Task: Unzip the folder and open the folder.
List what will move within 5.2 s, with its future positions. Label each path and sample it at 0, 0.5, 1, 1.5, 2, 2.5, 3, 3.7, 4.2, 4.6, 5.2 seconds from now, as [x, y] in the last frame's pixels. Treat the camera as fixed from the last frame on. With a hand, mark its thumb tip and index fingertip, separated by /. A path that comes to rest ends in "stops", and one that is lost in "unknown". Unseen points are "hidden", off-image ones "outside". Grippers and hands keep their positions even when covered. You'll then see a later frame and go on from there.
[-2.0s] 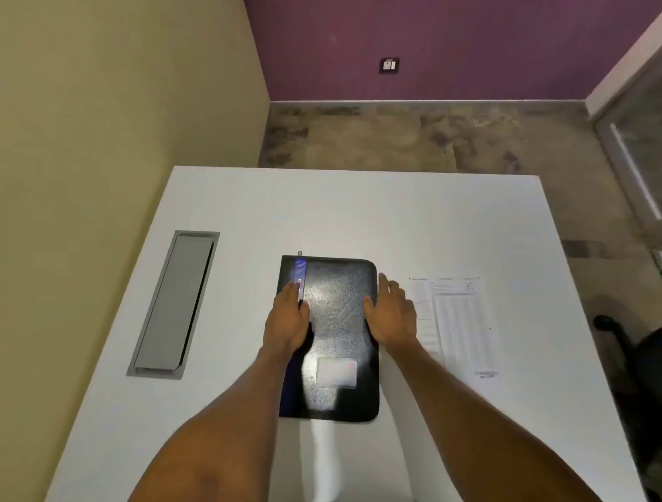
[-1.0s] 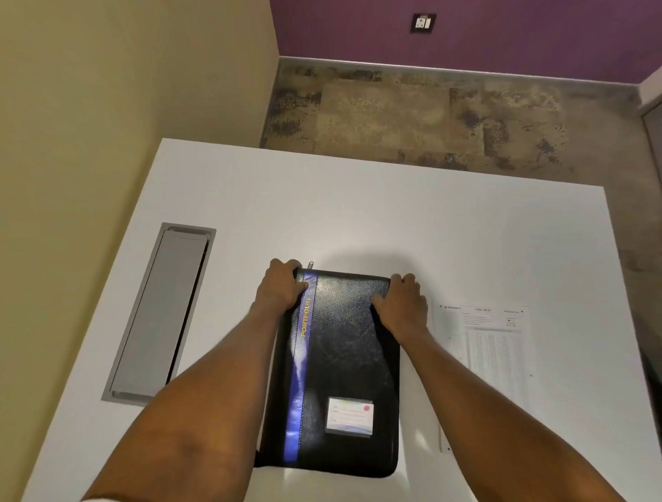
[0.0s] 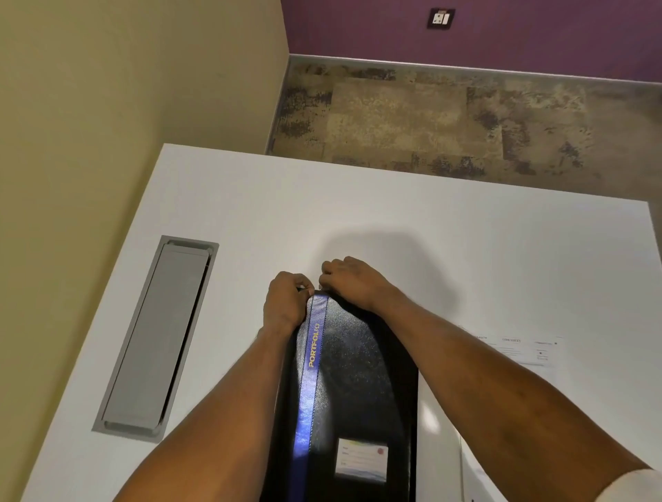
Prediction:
black zippered portfolio folder: [346, 398] [345, 397] [348, 400] [351, 402] [349, 402] [348, 402] [350, 404] [348, 413] [340, 408] [339, 406] [345, 420]
left hand: [308, 291]/[313, 293] [304, 293]/[312, 296] [304, 294]/[312, 296] [339, 280]/[341, 279] [416, 306]/[409, 308] [418, 308]/[409, 306] [428, 330]/[408, 304] [420, 330]/[405, 311] [417, 331]/[403, 305] [414, 327]/[402, 304] [416, 338]/[406, 311]
right hand: [331, 287]/[330, 289] [356, 290]/[357, 291] [421, 307]/[419, 308] [428, 327]/[423, 328] [427, 325]/[424, 333] [425, 370]/[423, 359] [425, 449]/[424, 443] outside outside outside outside

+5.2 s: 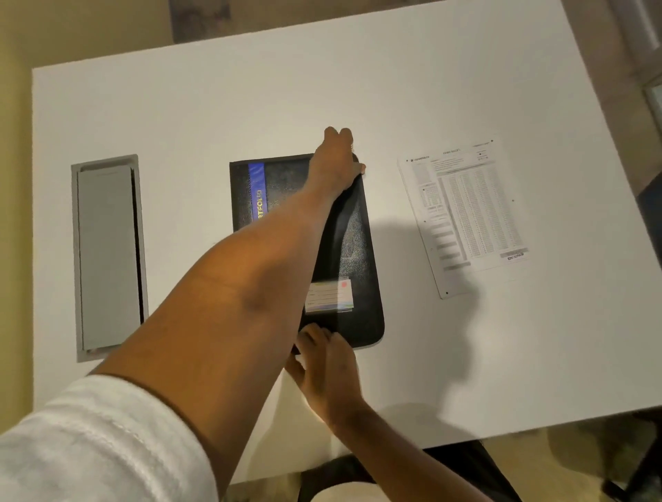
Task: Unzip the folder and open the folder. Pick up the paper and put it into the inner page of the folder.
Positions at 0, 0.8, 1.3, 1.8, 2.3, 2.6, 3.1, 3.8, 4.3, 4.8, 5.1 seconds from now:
black zippered portfolio folder: [310, 253] [305, 253] [305, 249] [243, 267] [250, 267] stops
left hand: [362, 170]/[346, 150] [373, 244]/[334, 202] [327, 202]/[302, 165] [72, 253]/[64, 224] [119, 284]/[103, 278] [156, 319]/[131, 299] [165, 314]/[128, 295] [421, 232]/[395, 210] [452, 231]/[422, 214] [443, 211]/[415, 218] [435, 215]/[425, 221]
right hand: [285, 344]/[291, 340] [383, 284]/[379, 276] [347, 302]/[349, 268] [363, 320]/[359, 276] [374, 318]/[367, 276] [373, 321]/[367, 277] [376, 311]/[374, 269] [497, 240]/[514, 196] [515, 214]/[532, 185] [518, 220]/[532, 184] [519, 221]/[531, 186]

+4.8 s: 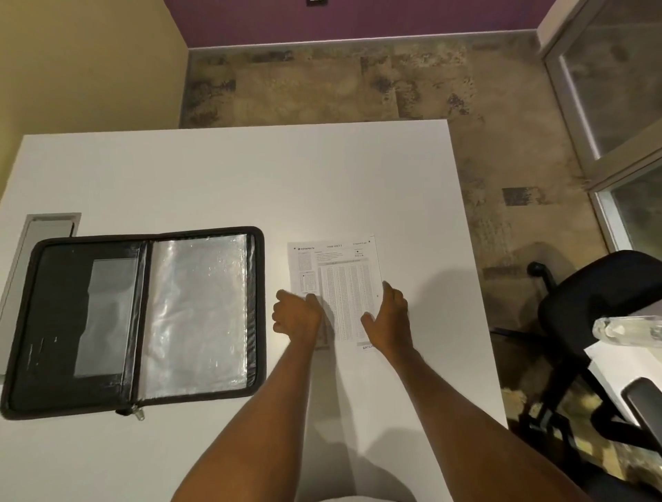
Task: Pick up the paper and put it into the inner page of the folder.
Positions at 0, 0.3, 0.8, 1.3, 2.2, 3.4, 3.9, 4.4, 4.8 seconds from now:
printed white paper sheets: [336, 302] [334, 304] [338, 301] [333, 290] [346, 299] [319, 289] [233, 277] [208, 254] [237, 241]
left hand: [308, 298]/[288, 300] [299, 301]/[296, 303] [297, 302]/[300, 289] [300, 293]/[302, 271] [316, 303]/[312, 289] [296, 302]/[293, 277] [196, 280]/[201, 267] [160, 255]/[161, 251] [162, 245]/[166, 247]
right hand: [367, 315]/[386, 286] [369, 316]/[386, 287] [367, 292]/[377, 272] [367, 291]/[362, 277] [364, 309]/[374, 296] [338, 306]/[341, 284] [251, 278]/[252, 262] [223, 252]/[218, 246] [245, 239]/[260, 234]

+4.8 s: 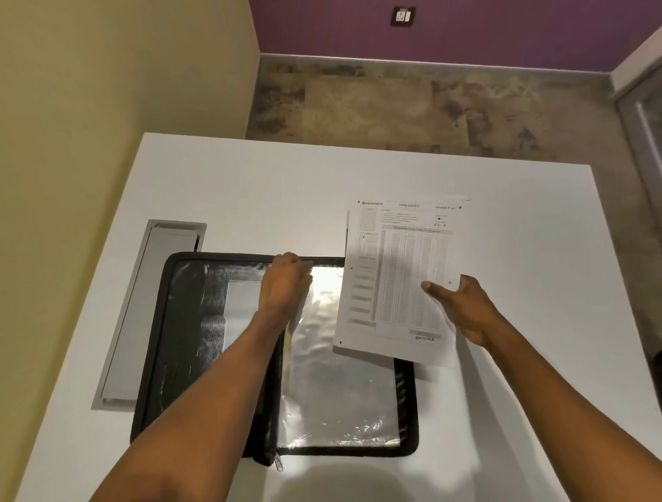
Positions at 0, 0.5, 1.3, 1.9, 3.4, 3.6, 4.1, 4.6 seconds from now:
printed white paper sheets: [399, 279] [404, 239] [341, 182] [317, 203] [329, 232] [331, 235] [336, 242] [337, 264]
left hand: [306, 273]/[306, 274] [305, 271]/[311, 275] [318, 279]/[319, 280] [337, 277]/[336, 268] [383, 266]/[387, 273] [381, 260]/[385, 268] stops
right hand: [423, 283]/[426, 276] [426, 248]/[429, 236] [370, 193]/[369, 180] [342, 209]/[338, 202] [343, 225]/[347, 225] [346, 231]/[348, 228] [369, 231]/[367, 231] [372, 224]/[374, 231]

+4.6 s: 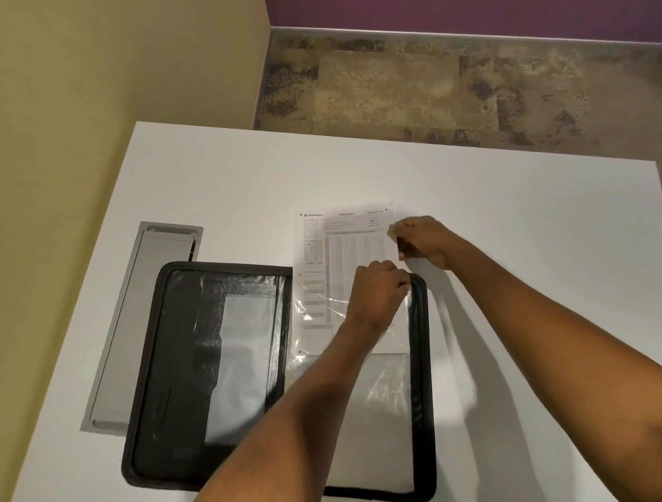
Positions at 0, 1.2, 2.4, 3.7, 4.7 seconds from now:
printed white paper sheets: [348, 279] [350, 345] [350, 376] [362, 394] [362, 394]
left hand: [400, 277]/[405, 282] [404, 279]/[408, 286] [370, 289]/[374, 283] [324, 287]/[321, 294] [367, 355]/[375, 316]
right hand: [389, 233]/[391, 241] [399, 273]/[387, 272] [398, 293]/[393, 293] [397, 302]/[404, 303] [414, 297]/[415, 292]

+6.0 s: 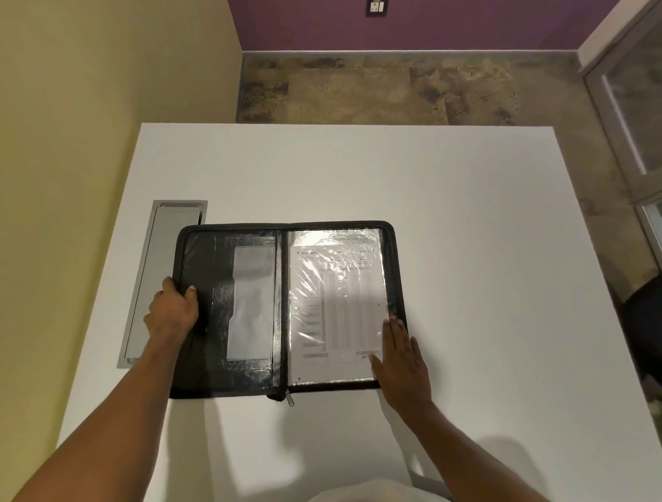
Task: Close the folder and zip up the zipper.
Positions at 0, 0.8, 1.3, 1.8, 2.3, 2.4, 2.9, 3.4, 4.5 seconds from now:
black zippered portfolio folder: [283, 307] [308, 326] [372, 342] [374, 324] [368, 319] [369, 318] [373, 323] stops
left hand: [193, 290]/[174, 287] [215, 274]/[204, 291] [360, 270]/[340, 291] [388, 373]/[383, 317] [391, 370]/[391, 328] [392, 368]/[391, 329] [351, 399]/[349, 367] [312, 421]/[314, 420] [319, 433]/[327, 432]
right hand: [375, 352]/[391, 318] [398, 372]/[412, 337] [341, 340]/[344, 319] [422, 339]/[433, 313] [421, 366]/[423, 342] [417, 370]/[425, 336] [408, 401]/[403, 382] [352, 432]/[345, 435] [327, 434]/[335, 451]

